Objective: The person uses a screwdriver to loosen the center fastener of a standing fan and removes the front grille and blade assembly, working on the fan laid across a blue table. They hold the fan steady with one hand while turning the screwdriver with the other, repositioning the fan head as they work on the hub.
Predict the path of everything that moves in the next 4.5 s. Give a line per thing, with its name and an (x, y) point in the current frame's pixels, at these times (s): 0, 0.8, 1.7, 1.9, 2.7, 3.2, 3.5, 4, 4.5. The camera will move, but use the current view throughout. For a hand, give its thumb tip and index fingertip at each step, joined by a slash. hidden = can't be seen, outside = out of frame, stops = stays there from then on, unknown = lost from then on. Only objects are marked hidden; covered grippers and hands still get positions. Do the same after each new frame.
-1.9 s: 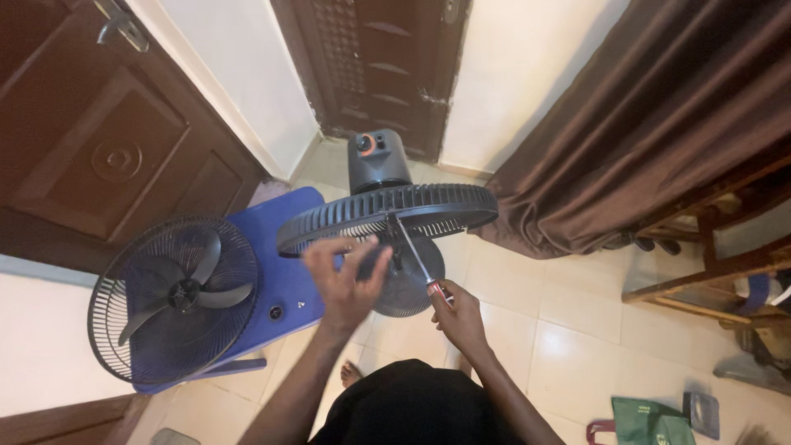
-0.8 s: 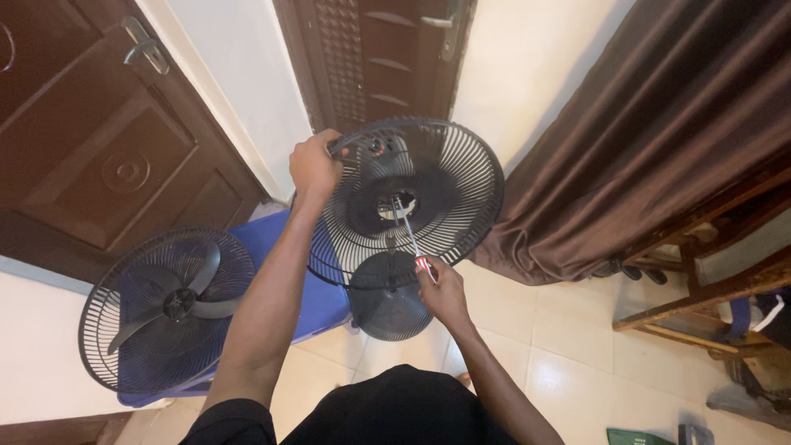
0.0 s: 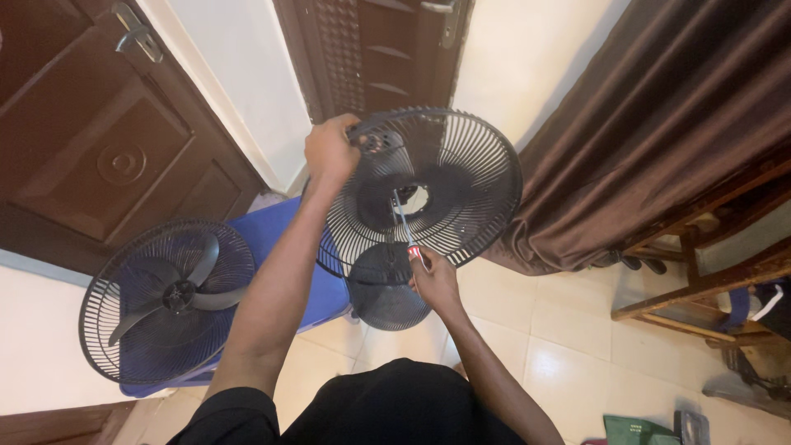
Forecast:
screwdriver with stars-and-stripes handle: (409, 236) (407, 222) (396, 219) (400, 217) (413, 204) (409, 201) (405, 203) (408, 207) (399, 211)
black rear fan grille: (413, 198) (402, 186) (385, 185) (389, 182) (404, 172) (401, 170) (400, 169) (391, 166) (391, 166)
left hand: (361, 139)/(358, 123) (382, 120)/(396, 102) (394, 115)/(402, 110) (399, 109)/(409, 103) (418, 95)/(421, 95) (408, 96)/(413, 94) (405, 107)/(412, 87) (396, 207)/(406, 211) (411, 203)/(400, 207)
right hand: (412, 255)/(416, 247) (406, 245)/(413, 233) (396, 239)/(398, 234) (399, 235)/(404, 226) (413, 221)/(415, 214) (409, 218)/(411, 213) (402, 220)/(410, 214) (420, 213)/(407, 216) (395, 237)/(407, 227)

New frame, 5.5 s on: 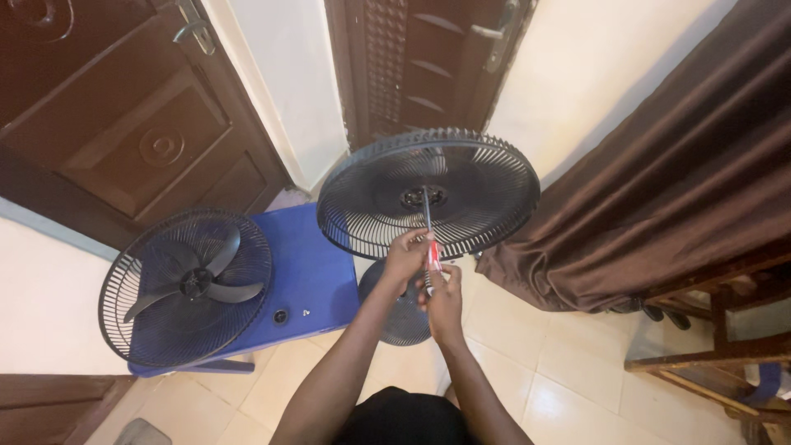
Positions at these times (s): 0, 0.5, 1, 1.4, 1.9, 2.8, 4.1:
left hand: (432, 237)/(430, 231) (426, 239)/(426, 224) (431, 238)/(423, 221) (433, 240)/(422, 219) (419, 230)/(418, 219) (429, 235)/(420, 213) (431, 231)/(423, 219)
right hand: (436, 267)/(434, 268) (440, 260)/(425, 264) (438, 265)/(435, 263) (426, 263)/(437, 262) (437, 259)/(422, 265) (440, 260)/(426, 269) (436, 260)/(418, 266)

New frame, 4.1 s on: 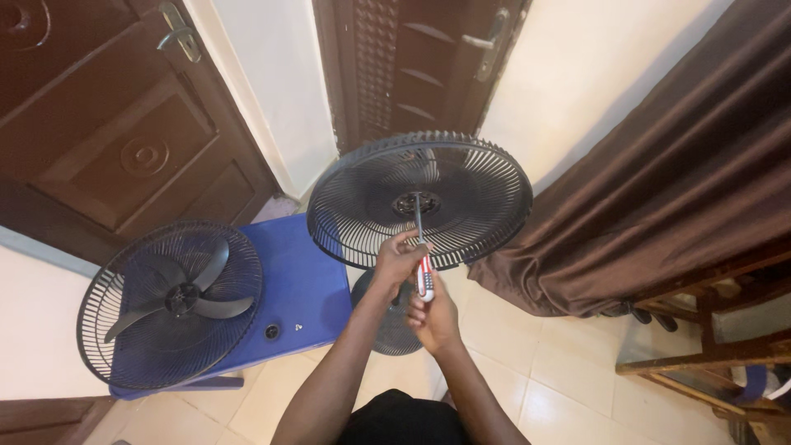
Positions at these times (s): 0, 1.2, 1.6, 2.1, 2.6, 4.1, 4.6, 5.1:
left hand: (431, 247)/(422, 233) (424, 242)/(428, 239) (425, 252)/(425, 239) (430, 251)/(425, 240) (338, 193)/(345, 150) (333, 203)/(343, 166) (381, 243)/(357, 219) (427, 249)/(435, 244)
right hand: (436, 276)/(418, 283) (439, 267)/(424, 274) (428, 271)/(428, 277) (417, 272)/(425, 276) (409, 279)/(435, 271) (447, 263)/(433, 268) (444, 267)/(437, 269) (442, 266)/(431, 260)

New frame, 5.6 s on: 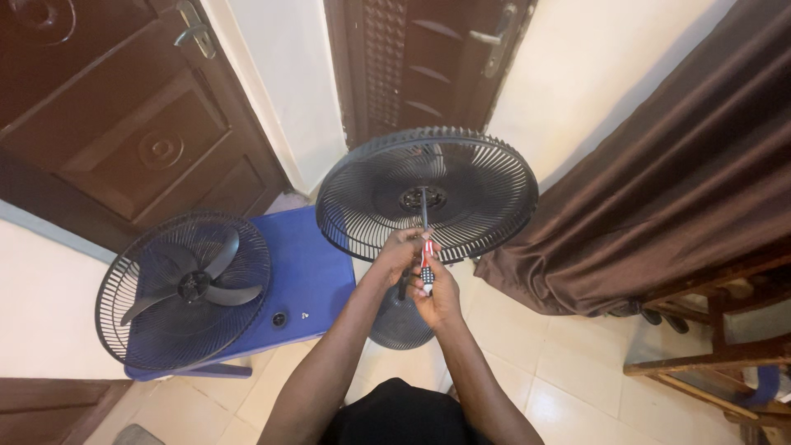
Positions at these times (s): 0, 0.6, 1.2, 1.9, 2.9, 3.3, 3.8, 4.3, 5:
screwdriver with stars-and-stripes handle: (426, 244) (424, 242) (426, 241) (426, 243) (428, 242) (429, 242) (430, 242) (425, 257) (352, 309)
left hand: (429, 234)/(432, 234) (424, 236)/(428, 230) (424, 240)/(423, 227) (429, 241)/(421, 229) (431, 242)/(423, 230) (431, 243)/(422, 231) (433, 244)/(422, 231) (425, 273)/(423, 252) (360, 330)/(358, 318)
right hand: (430, 254)/(424, 256) (434, 253)/(415, 257) (429, 261)/(427, 263) (424, 260)/(420, 264) (431, 261)/(426, 265) (437, 261)/(423, 262) (440, 260)/(423, 260) (419, 293)/(427, 282) (361, 329)/(371, 325)

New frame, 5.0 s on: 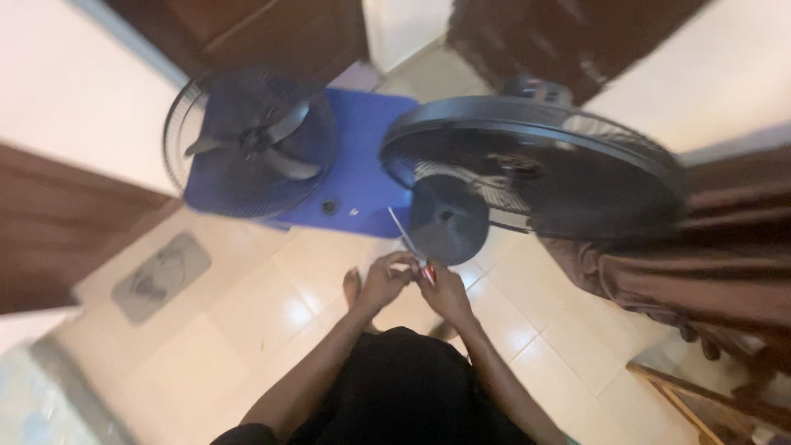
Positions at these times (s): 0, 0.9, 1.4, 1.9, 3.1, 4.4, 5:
screwdriver with stars-and-stripes handle: (413, 247) (354, 193) (370, 213) (441, 254) (509, 299) (537, 271) (544, 257)
black rear fan grille: (525, 167) (525, 167) (525, 167) (525, 167) (525, 167) (525, 167) (529, 183)
small silver screw: hidden (339, 186) (347, 187) (419, 205) (489, 228) (551, 208) (559, 197)
left hand: (413, 271)/(415, 257) (341, 187)/(339, 184) (343, 189)/(344, 185) (406, 205)/(414, 200) (485, 226)/(488, 222) (543, 232)/(541, 218) (548, 171)/(565, 140)
right hand: (416, 272)/(426, 271) (351, 204)/(359, 201) (372, 228)/(377, 224) (447, 275)/(447, 260) (506, 322)/(519, 304) (528, 297)/(534, 293) (536, 282)/(541, 279)

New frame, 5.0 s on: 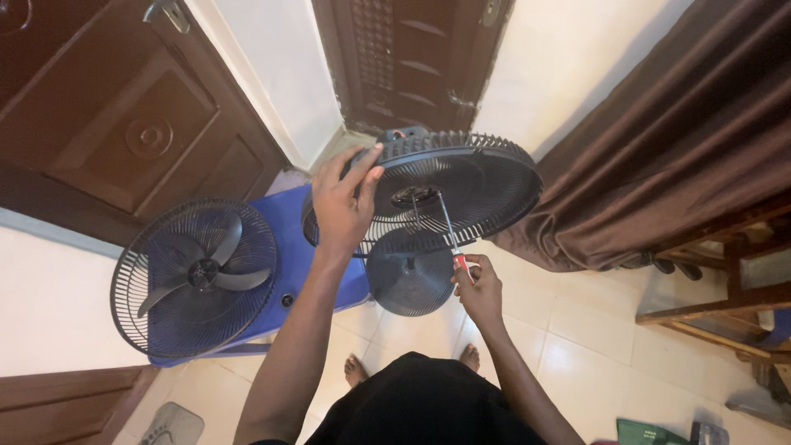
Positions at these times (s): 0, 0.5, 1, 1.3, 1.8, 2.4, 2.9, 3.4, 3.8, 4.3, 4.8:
screwdriver with stars-and-stripes handle: (454, 242) (457, 239) (458, 240) (461, 240) (460, 237) (460, 237) (462, 238) (461, 232) (457, 226) (458, 218) (473, 209)
black rear fan grille: (419, 194) (423, 191) (426, 189) (423, 189) (423, 188) (425, 188) (427, 189) (425, 186) (418, 182) (422, 171) (422, 171)
left hand: (381, 172)/(378, 147) (383, 166)/(380, 144) (399, 161)/(398, 136) (403, 159)/(400, 134) (412, 154)/(413, 129) (419, 155)/(419, 130) (416, 158)/(416, 133) (413, 154)/(410, 128) (402, 149)/(397, 125) (414, 213)/(412, 193) (455, 209)/(465, 205)
right hand: (457, 264)/(463, 261) (460, 261)/(467, 256) (461, 262)/(468, 258) (464, 261)/(471, 257) (463, 258)/(469, 255) (462, 258)/(469, 254) (464, 257)/(469, 253) (463, 251)/(470, 245) (463, 240)/(465, 236) (462, 241)/(476, 224) (493, 221)/(484, 224)

